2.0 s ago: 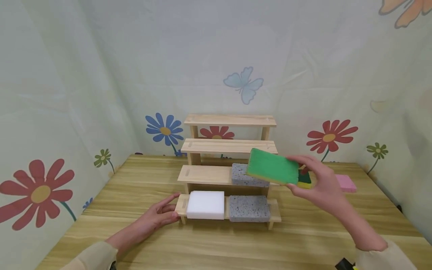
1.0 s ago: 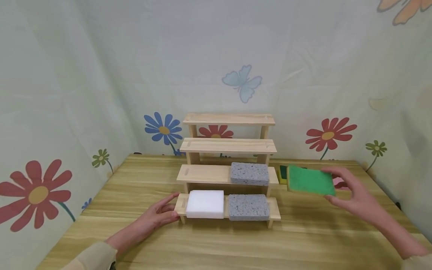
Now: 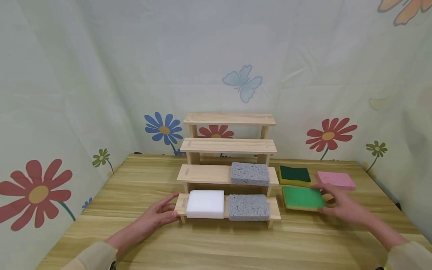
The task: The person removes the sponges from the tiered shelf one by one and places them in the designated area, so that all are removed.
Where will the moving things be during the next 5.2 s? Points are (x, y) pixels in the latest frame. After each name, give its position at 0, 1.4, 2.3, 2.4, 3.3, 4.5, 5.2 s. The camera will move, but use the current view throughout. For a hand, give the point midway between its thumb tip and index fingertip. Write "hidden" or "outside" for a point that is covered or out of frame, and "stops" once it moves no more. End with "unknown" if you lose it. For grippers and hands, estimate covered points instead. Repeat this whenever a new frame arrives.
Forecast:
right hand: (306, 195) (304, 198) (305, 196) (305, 197) (306, 196) (306, 194) (286, 177)

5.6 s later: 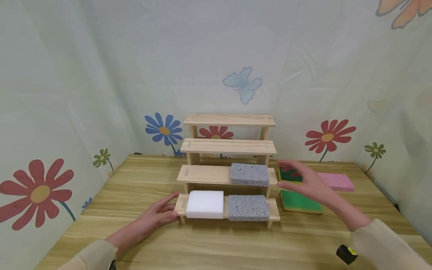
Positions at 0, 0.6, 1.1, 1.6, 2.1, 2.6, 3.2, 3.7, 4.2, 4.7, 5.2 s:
gray speckled sponge: (250, 174) (250, 174) (250, 174) (249, 174) (250, 174) (254, 173) (272, 168) (296, 167) (322, 173) (342, 180) (351, 191)
right hand: (271, 171) (258, 171) (253, 172) (252, 172) (253, 172) (256, 171) (274, 167) (297, 166) (323, 171) (341, 178) (349, 190)

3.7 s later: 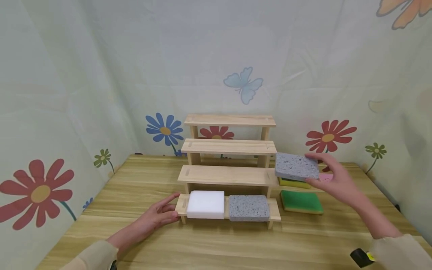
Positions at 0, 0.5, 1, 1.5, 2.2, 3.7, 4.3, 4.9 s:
gray speckled sponge: (297, 167) (323, 173) (343, 180) (352, 192) (348, 202) (347, 205) stops
right hand: (298, 166) (323, 172) (341, 178) (350, 190) (348, 199) stops

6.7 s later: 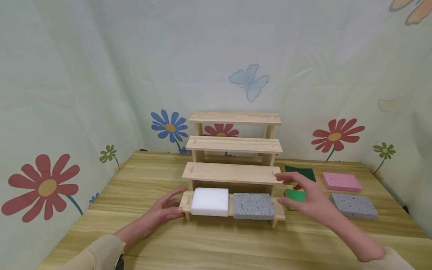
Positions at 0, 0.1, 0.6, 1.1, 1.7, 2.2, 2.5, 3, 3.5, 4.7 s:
white foam sponge: (210, 202) (210, 202) (210, 202) (210, 202) (210, 202) (210, 202) (209, 202) (209, 202) (208, 202) (249, 195)
right hand: (270, 185) (265, 186) (238, 191) (224, 194) (217, 197) (216, 197) (216, 199) (216, 199) (215, 199) (255, 194)

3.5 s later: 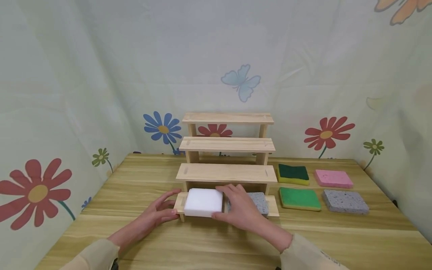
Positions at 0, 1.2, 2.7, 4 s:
white foam sponge: (203, 202) (244, 194) (309, 205) (310, 223)
right hand: (210, 199) (248, 193) (311, 205) (310, 220)

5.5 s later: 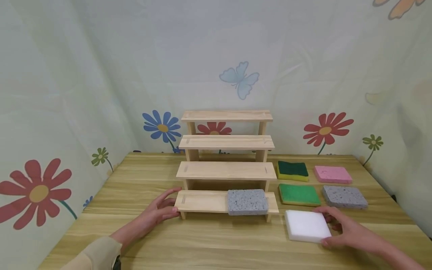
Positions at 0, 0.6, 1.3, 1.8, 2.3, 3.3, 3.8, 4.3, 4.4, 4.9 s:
right hand: (310, 220) (310, 220) (311, 220) (299, 207) (272, 196) (252, 194) (249, 196) stops

